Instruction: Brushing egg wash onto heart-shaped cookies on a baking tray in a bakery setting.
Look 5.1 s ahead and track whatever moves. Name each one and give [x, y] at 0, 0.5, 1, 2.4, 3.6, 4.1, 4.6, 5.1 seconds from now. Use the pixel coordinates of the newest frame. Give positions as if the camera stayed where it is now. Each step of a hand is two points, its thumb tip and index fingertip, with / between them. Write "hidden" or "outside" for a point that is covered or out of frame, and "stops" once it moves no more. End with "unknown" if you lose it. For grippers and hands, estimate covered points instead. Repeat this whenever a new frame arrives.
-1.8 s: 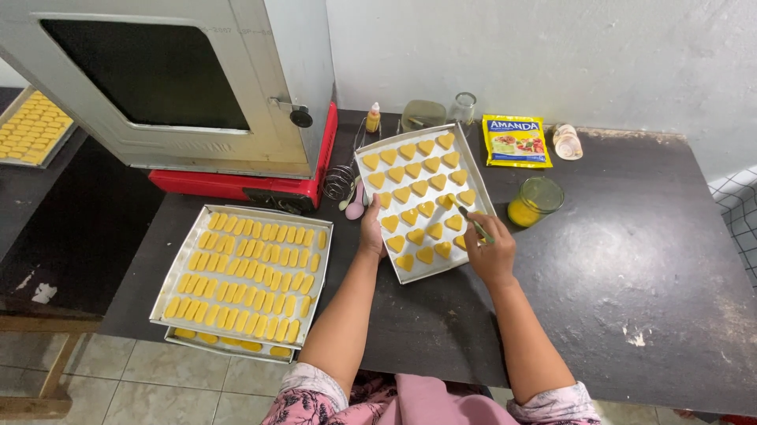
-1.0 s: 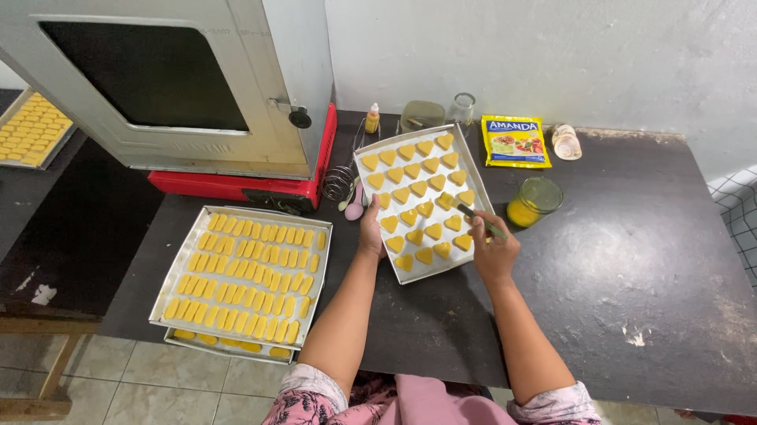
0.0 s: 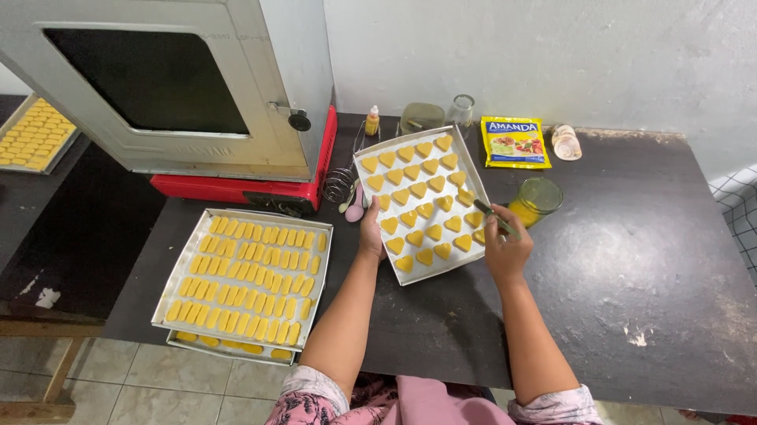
green-handled pastry brush: [487, 211] [463, 223] [481, 223] [552, 208] [564, 206] stops
right hand: [496, 217]/[493, 208] [466, 227]/[460, 222] [487, 226]/[480, 222] [563, 207]/[560, 202] [575, 209]/[574, 213] [586, 210]/[582, 220] [584, 214]/[582, 214] [578, 209]/[574, 217]

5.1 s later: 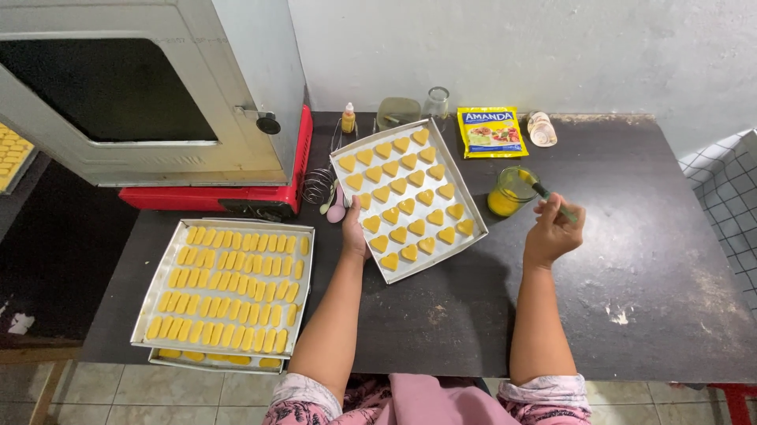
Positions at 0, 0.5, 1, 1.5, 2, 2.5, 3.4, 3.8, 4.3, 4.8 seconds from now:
green-handled pastry brush: [546, 195] [558, 194] [518, 190] [480, 202] [475, 202] [481, 205] [466, 207] [460, 211] [469, 211] [463, 206]
right hand: [556, 194]/[553, 203] [576, 201]/[570, 209] [540, 198]/[529, 191] [490, 199]/[488, 199] [483, 201]/[479, 199] [490, 203]/[485, 203] [466, 208]/[464, 199] [462, 214]/[457, 207] [472, 213]/[466, 208] [465, 209]/[463, 200]

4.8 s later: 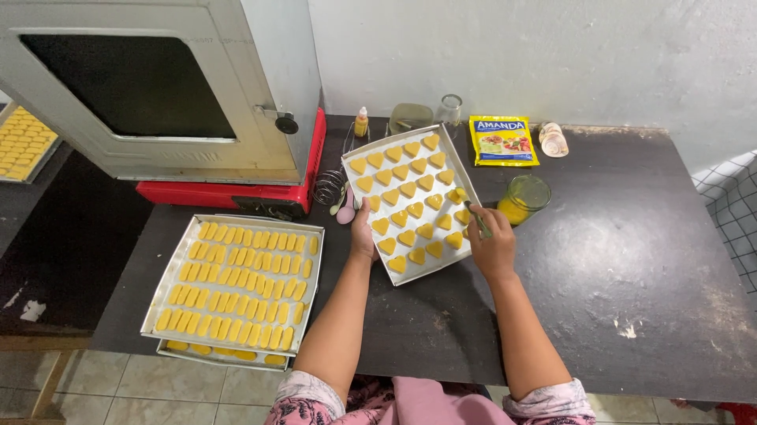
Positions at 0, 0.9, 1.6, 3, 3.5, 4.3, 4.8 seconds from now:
green-handled pastry brush: [473, 213] [480, 209] [493, 209] [481, 209] [489, 209] [477, 211] [484, 217]
right hand: [475, 216]/[473, 207] [489, 212]/[486, 207] [503, 212]/[499, 210] [488, 212]/[486, 208] [499, 209]/[493, 211] [478, 214]/[476, 207] [489, 217]/[484, 214]

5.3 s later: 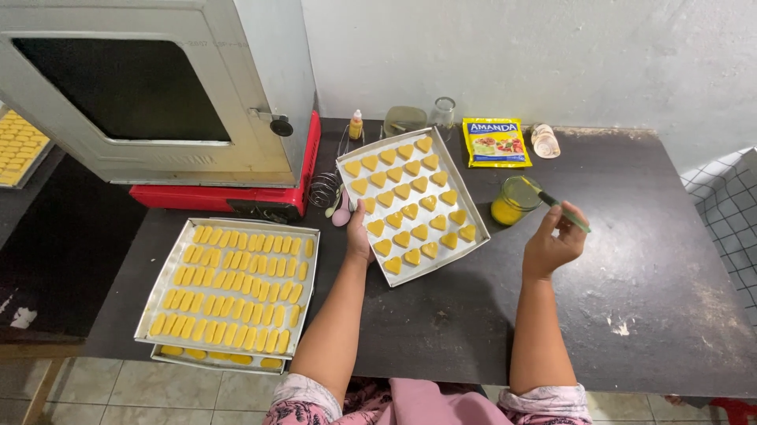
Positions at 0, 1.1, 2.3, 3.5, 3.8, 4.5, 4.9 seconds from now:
green-handled pastry brush: [555, 204] [535, 204] [546, 201] [456, 214] [425, 219] [404, 223] [402, 224]
right hand: [559, 208]/[565, 205] [544, 205]/[541, 199] [550, 209]/[554, 201] [474, 217]/[474, 220] [455, 226]/[437, 217] [422, 234]/[412, 220] [420, 233]/[409, 221]

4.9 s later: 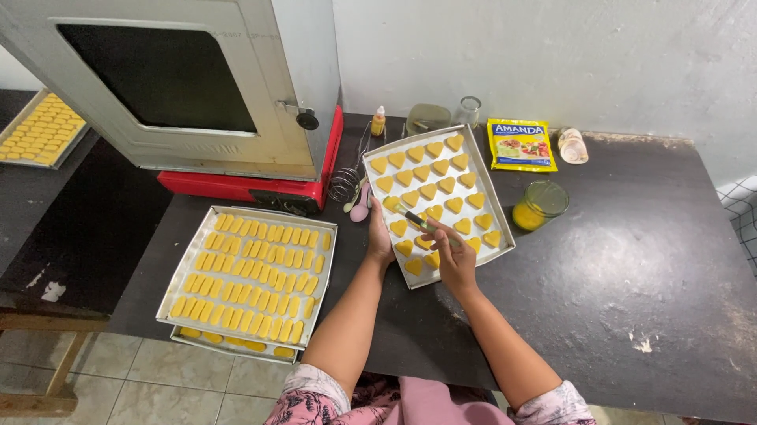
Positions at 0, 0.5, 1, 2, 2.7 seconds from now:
green-handled pastry brush: [421, 222] [423, 226] [437, 227] [412, 233] [409, 229]
right hand: [439, 232]/[428, 219] [441, 235]/[431, 224] [457, 231]/[442, 225] [419, 252]/[413, 242] [419, 251]/[414, 236]

